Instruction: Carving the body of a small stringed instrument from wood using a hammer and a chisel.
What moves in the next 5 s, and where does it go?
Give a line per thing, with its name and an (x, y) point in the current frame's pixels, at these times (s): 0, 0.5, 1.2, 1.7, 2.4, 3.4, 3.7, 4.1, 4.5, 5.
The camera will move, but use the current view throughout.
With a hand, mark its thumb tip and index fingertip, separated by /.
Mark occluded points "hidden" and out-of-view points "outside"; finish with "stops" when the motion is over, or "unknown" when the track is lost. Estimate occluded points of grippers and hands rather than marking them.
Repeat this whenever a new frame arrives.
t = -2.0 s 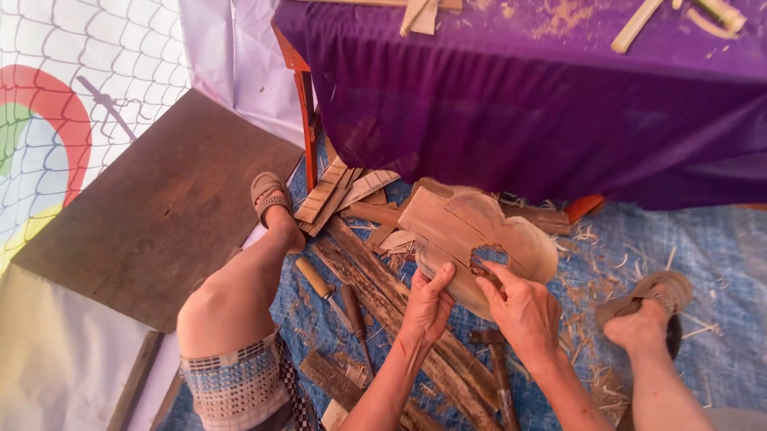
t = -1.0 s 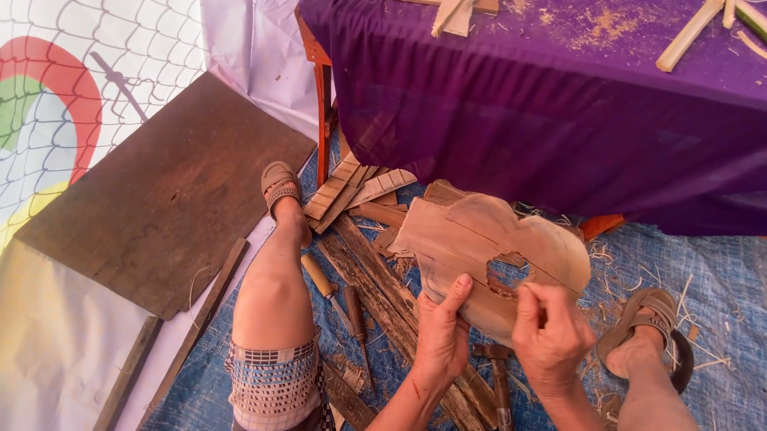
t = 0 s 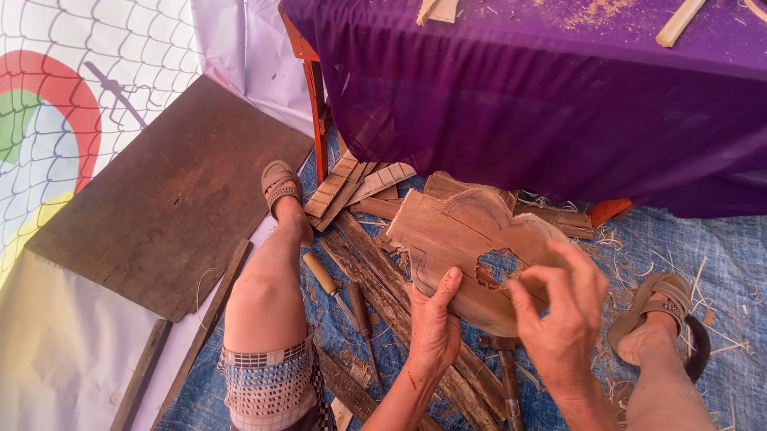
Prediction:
guitar-shaped wooden body with hole: (482, 255) (539, 256) (521, 254) (525, 257) (595, 250) (516, 254) (472, 281) (458, 280) (461, 280) (470, 290)
chisel with dark brown handle: (364, 328) (364, 328) (364, 328) (364, 328) (364, 328) (364, 328) (364, 328) (364, 328) (364, 328) (374, 299)
left hand: (456, 275)/(450, 259) (483, 290)/(482, 281) (462, 271)/(456, 257) (446, 263)/(446, 254) (435, 254)/(437, 249) (390, 250)/(392, 252) (391, 275)/(390, 279) (391, 277)/(388, 275) (398, 284)/(394, 276) (368, 285)/(354, 276)
right hand: (510, 282)/(526, 280) (506, 290)/(513, 287) (569, 276)/(607, 249) (545, 298)/(541, 295) (516, 314)/(502, 309) (502, 323)/(483, 321) (475, 312)/(470, 312) (456, 324)/(461, 318) (456, 326)/(462, 323) (455, 332)/(456, 331)

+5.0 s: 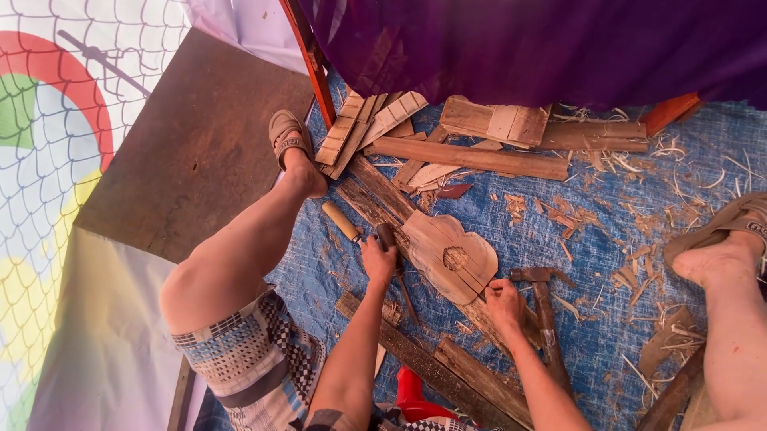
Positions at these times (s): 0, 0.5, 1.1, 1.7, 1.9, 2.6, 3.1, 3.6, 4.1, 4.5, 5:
chisel with dark brown handle: (394, 263) (393, 237) (444, 236) (456, 237) (454, 236) (459, 231) (455, 234) (454, 245) (444, 238) (433, 219) (396, 254)
claw hammer: (544, 311) (544, 311) (552, 293) (549, 292) (549, 292) (545, 292) (546, 255) hidden (524, 250) (567, 246) (554, 293)
left hand: (392, 248)/(377, 240) (406, 210)/(397, 210) (453, 222)/(432, 214) (478, 234)/(452, 214) (477, 234)/(450, 215) (475, 236)/(456, 227) (470, 236)/(455, 236) (472, 246)/(455, 242) (467, 236)/(447, 240) (450, 221)/(439, 219) (412, 260)/(404, 258)
right hand: (488, 288)/(489, 286) (520, 273)/(519, 268) (550, 288)/(546, 284) (543, 288)/(540, 285) (543, 289)/(540, 285) (531, 298)/(548, 295) (526, 259)/(537, 246) (487, 243)/(498, 239) (507, 237)/(528, 218) (551, 241)/(568, 244) (547, 290)/(557, 302)

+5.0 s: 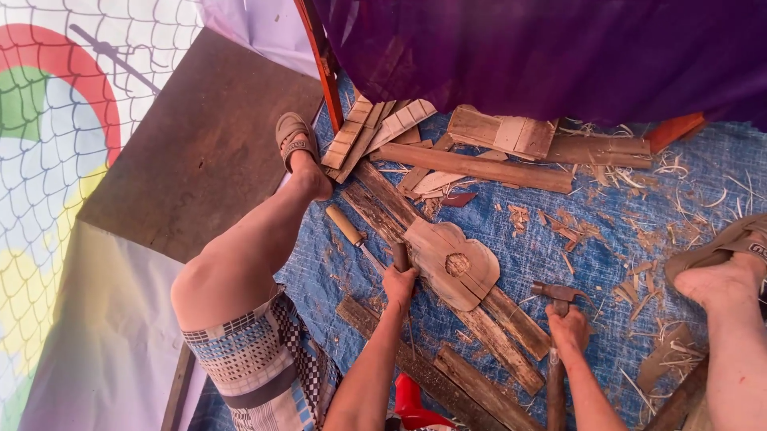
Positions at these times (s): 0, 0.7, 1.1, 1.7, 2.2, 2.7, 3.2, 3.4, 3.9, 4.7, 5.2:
chisel with dark brown handle: (401, 266) (408, 267) (449, 225) (470, 232) (479, 244) (487, 247) (488, 245) (486, 245) (413, 238) (455, 221) (479, 226)
claw hammer: (560, 311) (553, 310) (553, 311) (555, 310) (568, 297) (538, 304) (566, 275) (578, 291) (583, 323) (577, 316) (582, 256)
left hand: (415, 270)/(407, 268) (422, 259)/(415, 259) (474, 216)/(461, 226) (496, 237)/(477, 239) (499, 252)/(485, 250) (505, 257)/(496, 252) (508, 254)/(499, 248) (506, 255)/(497, 251) (403, 213)/(397, 217) (474, 217)/(466, 221) (495, 230)/(486, 229)
right hand: (550, 305)/(559, 318) (544, 309)/(557, 307) (542, 309)/(555, 307) (542, 311)/(554, 307) (545, 284)/(554, 280) (514, 235)/(524, 249) (533, 237)/(520, 226) (522, 229)/(526, 246) (576, 306)/(578, 325) (570, 305)/(570, 319) (568, 246)/(569, 264)

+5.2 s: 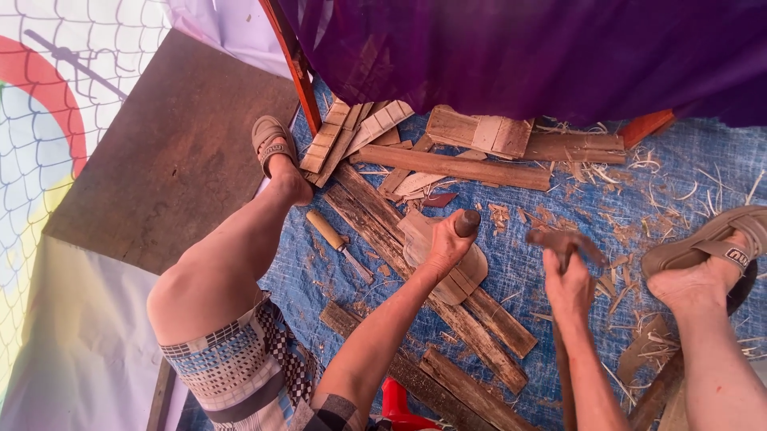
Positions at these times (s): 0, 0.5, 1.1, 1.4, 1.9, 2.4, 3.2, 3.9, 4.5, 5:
guitar-shaped wooden body with hole: (454, 268) (454, 268) (454, 268) (454, 268) (443, 233) (465, 231) (472, 222) (472, 217) (478, 222) (503, 239)
chisel with dark brown handle: (464, 226) (469, 222) (361, 245) (369, 279) (375, 265) stops
claw hammer: (562, 261) (588, 226) (570, 313) (550, 301) (557, 311) stops
left hand: (480, 229)/(471, 229) (481, 228)/(470, 226) (369, 224)/(353, 229) (370, 252)/(357, 225) (428, 241)/(422, 238) (453, 249)/(448, 233) (489, 264)/(472, 249) (487, 256)/(470, 246) (484, 257)/(468, 246) (491, 276)/(475, 269)
right hand: (552, 244)/(553, 262) (541, 203)/(560, 231) (558, 299)/(562, 307) (548, 299)/(561, 314) (568, 274)/(569, 271) (500, 262)/(500, 254) (512, 256)/(516, 245) (500, 263)/(511, 247) (516, 267)/(514, 259) (496, 250)/(525, 244)

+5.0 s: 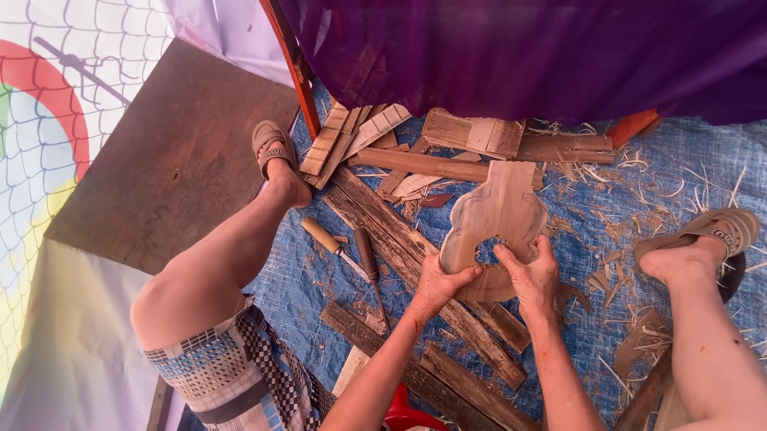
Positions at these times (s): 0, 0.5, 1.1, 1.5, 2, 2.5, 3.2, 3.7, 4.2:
guitar-shaped wooden body with hole: (495, 232) (485, 218) (504, 245) (486, 254) (484, 255) (453, 263) (454, 275) stops
left hand: (485, 273)/(470, 268) (474, 261)/(465, 261) (477, 306)/(458, 229) (429, 240)/(440, 240) (444, 252)/(436, 246) (430, 270)/(416, 263) (439, 296)/(429, 300) (436, 302)/(430, 303) (439, 306)/(430, 306)
right hand: (490, 248)/(518, 242) (529, 231)/(543, 225) (508, 259)/(504, 244) (500, 276)/(499, 257) (493, 273)/(494, 253) (472, 284)/(477, 277) (463, 302)/(470, 312) stops

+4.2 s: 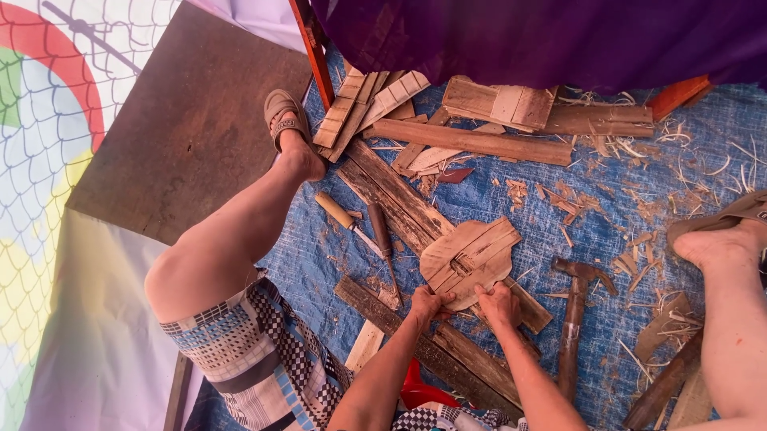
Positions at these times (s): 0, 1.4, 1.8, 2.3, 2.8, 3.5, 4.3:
guitar-shaped wooden body with hole: (469, 261) (482, 276) stops
chisel with dark brown handle: (383, 247) (449, 231) (456, 235) (469, 238) (469, 239) (478, 241) (472, 236)
claw hammer: (573, 314) (573, 306) (567, 284) (612, 274) (605, 290) (633, 299) (631, 288)
left hand: (454, 294)/(445, 293) (485, 230)/(469, 222) (489, 231)/(472, 236) (500, 231)/(481, 238) (494, 234)/(481, 238) (507, 238)/(491, 236) (498, 232)/(482, 233)
right hand: (478, 287)/(487, 297) (554, 287)/(562, 289) (541, 269)/(553, 270) (545, 246)/(569, 253) (532, 257)/(548, 249) (517, 248)/(523, 237) (526, 233)/(529, 226)

